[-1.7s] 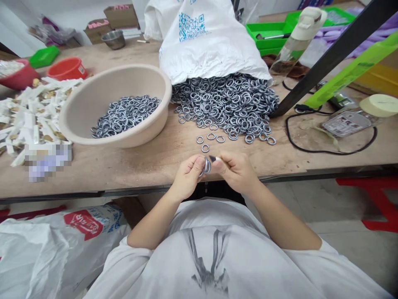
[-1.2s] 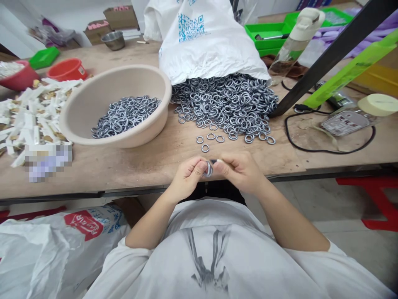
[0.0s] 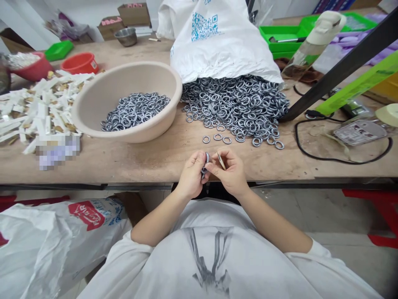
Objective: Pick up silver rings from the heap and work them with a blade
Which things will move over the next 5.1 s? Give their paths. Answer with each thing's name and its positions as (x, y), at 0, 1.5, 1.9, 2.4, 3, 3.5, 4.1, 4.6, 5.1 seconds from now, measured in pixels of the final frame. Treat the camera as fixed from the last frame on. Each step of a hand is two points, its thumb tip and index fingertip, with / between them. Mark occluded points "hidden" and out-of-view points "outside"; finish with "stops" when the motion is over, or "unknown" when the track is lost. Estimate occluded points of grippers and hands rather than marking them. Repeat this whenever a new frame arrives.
small blade with cream handle: (221, 161) (207, 137) (214, 153) (209, 166) (219, 135) (215, 148) (213, 165) (228, 141) (225, 147)
bunch of silver rings: (204, 170) (182, 162) (202, 166) (203, 170) (199, 166) (202, 169) (204, 170) (209, 173) (202, 170)
silver ring: (206, 140) hidden (205, 156) (205, 157) hidden hidden hidden hidden hidden
silver ring: (218, 137) (218, 137) (218, 137) (218, 137) (216, 136) (205, 154) (208, 158) hidden hidden
silver ring: (227, 140) (227, 140) (227, 140) (227, 140) (227, 140) (227, 140) (227, 140) (220, 146) (212, 153)
left hand: (208, 151)/(208, 161) (184, 143)/(190, 151) (205, 152)/(205, 163) (207, 151)/(203, 164) (204, 154)/(202, 163) (203, 149)/(203, 159) (209, 155)/(206, 166) (213, 165)/(209, 179) (204, 150)/(208, 159)
right hand: (206, 164)/(209, 158) (206, 140)/(206, 143) (201, 156)/(207, 159) (205, 169)/(213, 173) (216, 140)/(219, 137) (207, 148)/(208, 158) (209, 166)/(217, 174) (222, 142)/(226, 145) (216, 146)/(215, 156)

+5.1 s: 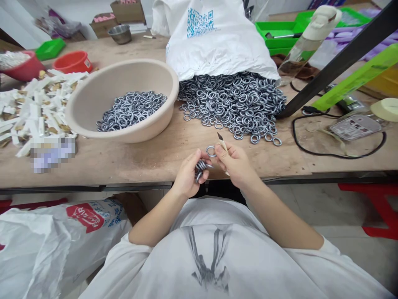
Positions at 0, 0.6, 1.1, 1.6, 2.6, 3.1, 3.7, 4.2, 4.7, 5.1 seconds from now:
small blade with cream handle: (224, 145) (214, 165) (224, 135) (219, 140) (217, 166) (218, 167) (222, 153) (233, 134) (228, 143) (220, 155)
bunch of silver rings: (201, 169) (204, 170) (207, 169) (197, 165) (194, 164) (195, 165) (196, 164) hidden hidden hidden
silver ring: (219, 125) (219, 125) (219, 125) (209, 149) (208, 158) (209, 161) (211, 163) hidden hidden hidden
silver ring: hidden hidden hidden hidden hidden hidden hidden hidden (215, 148) (206, 161)
left hand: (203, 148)/(206, 157) (210, 152)/(206, 166) (212, 160)/(206, 172) (202, 148)/(201, 155) (209, 156)/(209, 163) (209, 159)/(209, 165) (216, 160)/(212, 167) (131, 94)/(129, 96) (213, 150)/(219, 148) (215, 160)/(213, 160)
right hand: (215, 144)/(214, 154) (209, 168)/(220, 175) (218, 135)/(223, 137) (209, 140)/(210, 152) (210, 170)/(221, 174) (210, 172)/(225, 176) (207, 160)/(211, 162) (231, 135)/(232, 134) (216, 147)/(218, 146) (209, 160)/(207, 154)

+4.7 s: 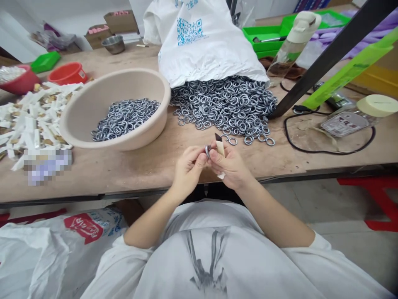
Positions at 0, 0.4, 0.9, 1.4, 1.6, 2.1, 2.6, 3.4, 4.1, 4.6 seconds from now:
small blade with cream handle: (220, 147) (213, 159) (215, 160) (208, 168) (227, 139) (212, 151) (204, 168) (227, 144) (208, 168) (248, 139)
silver ring: (208, 152) (200, 165) (205, 169) (204, 162) (206, 170) (200, 172) hidden hidden hidden hidden
silver ring: (225, 138) (225, 138) (225, 138) (225, 138) (217, 145) (202, 160) (197, 160) hidden hidden hidden
silver ring: (233, 141) (233, 141) (233, 141) (233, 141) (233, 141) (233, 141) (233, 141) (218, 151) (200, 163) hidden
left hand: (206, 154)/(212, 151) (208, 164)/(207, 163) (206, 161)/(205, 175) (204, 160)/(202, 173) (207, 165)/(208, 178) (199, 152)/(204, 161) (199, 149)/(197, 167) (193, 151)/(199, 162) (198, 154)/(199, 167) (203, 157)/(207, 161)
right hand: (208, 151)/(211, 149) (202, 164)/(200, 158) (207, 161)/(205, 160) (205, 170)/(212, 177) (220, 143)/(223, 143) (204, 154)/(205, 163) (201, 171)/(208, 173) (216, 145)/(215, 154) (203, 173)/(215, 180) (244, 141)/(250, 141)

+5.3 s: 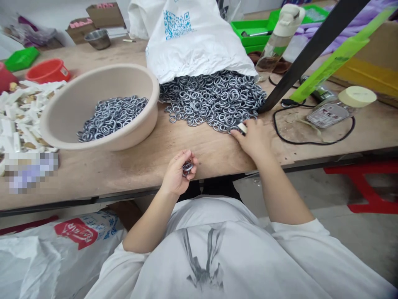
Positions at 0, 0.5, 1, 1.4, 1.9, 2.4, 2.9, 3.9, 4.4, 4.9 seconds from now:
small blade with cream handle: (242, 128) (216, 134) (211, 139) (204, 151) (202, 158) (197, 164) (187, 143) (191, 163) (198, 131) (193, 146)
bunch of silver rings: (187, 168) (179, 158) (183, 163) (186, 168) (191, 175) (189, 172) (169, 167) (184, 172) (178, 168) (184, 167)
silver ring: hidden (186, 142) (186, 142) (186, 142) (186, 142) (186, 142) (186, 147) (185, 158) hidden hidden
silver ring: hidden hidden (192, 144) (193, 150) (195, 156) (191, 156) hidden hidden hidden hidden
silver ring: hidden hidden hidden hidden hidden hidden hidden (195, 142) (190, 145) (184, 149)
left hand: (195, 151)/(191, 156) (193, 150)/(191, 152) (191, 146)/(193, 150) (190, 147)/(193, 153) (194, 151)/(196, 162) (192, 149)/(191, 164) (172, 153)/(175, 153) (184, 152)/(186, 164) (182, 155)/(184, 162) (184, 148)/(187, 157)
right hand: (233, 131)/(243, 124) (212, 135)/(210, 136) (200, 143)/(202, 144) (187, 155)/(199, 158) (190, 162)/(194, 154) (190, 170)/(204, 174) (188, 144)/(190, 144) (186, 166)/(196, 172) (193, 137)/(198, 133) (185, 148)/(187, 157)

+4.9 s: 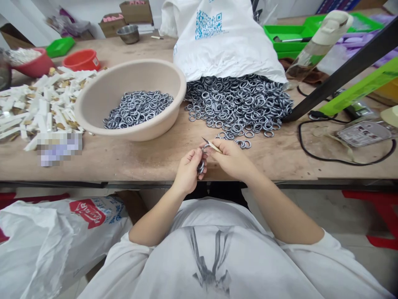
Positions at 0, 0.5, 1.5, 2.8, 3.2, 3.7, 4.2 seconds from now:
small blade with cream handle: (213, 146) (217, 150) (213, 138) (212, 160) (222, 132) (219, 133) (218, 135)
bunch of silver rings: (201, 166) (206, 170) (196, 169) (203, 172) (201, 169) (195, 164) (194, 156)
left hand: (204, 148)/(204, 157) (212, 153)/(209, 167) (202, 163)/(203, 163) (212, 153)/(206, 168) (208, 159)/(209, 162) (203, 146)/(197, 156) (209, 153)/(206, 148)
right hand: (205, 147)/(205, 157) (207, 156)/(202, 151) (215, 139)/(216, 140) (211, 162)/(217, 172) (218, 137)/(222, 133) (217, 136)/(221, 133) (211, 140)/(214, 144)

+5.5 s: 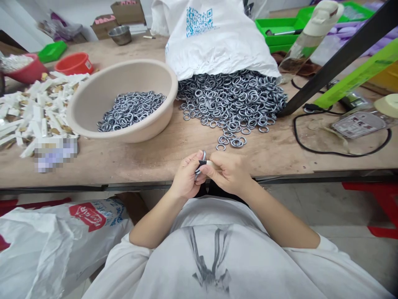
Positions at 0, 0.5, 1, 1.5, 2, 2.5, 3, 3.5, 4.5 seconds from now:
small blade with cream handle: (206, 163) (222, 138) (218, 145) (216, 150) (213, 162) (219, 145) (219, 143) (231, 139) (217, 155)
bunch of silver rings: (198, 169) (192, 163) (200, 158) (201, 166) (199, 170) (196, 166) (173, 141) hidden hidden
silver ring: hidden hidden (211, 147) (208, 153) (205, 156) hidden hidden hidden hidden
silver ring: hidden hidden hidden hidden (217, 146) (219, 145) (220, 144) (221, 144) (205, 156)
left hand: (205, 150)/(202, 164) (199, 150)/(200, 150) (212, 153)/(208, 155) (208, 153)/(207, 158) (207, 154)/(204, 161) (204, 156)/(200, 166) (176, 126)/(174, 137) (148, 107)/(135, 95) (207, 149)/(205, 164)
right hand: (200, 166)/(215, 173) (218, 143)/(223, 143) (209, 144)/(212, 151) (206, 156)/(203, 151) (207, 167)/(222, 174) (214, 149)/(218, 145) (215, 148)/(219, 143) (218, 138)/(221, 142) (212, 156)/(216, 166)

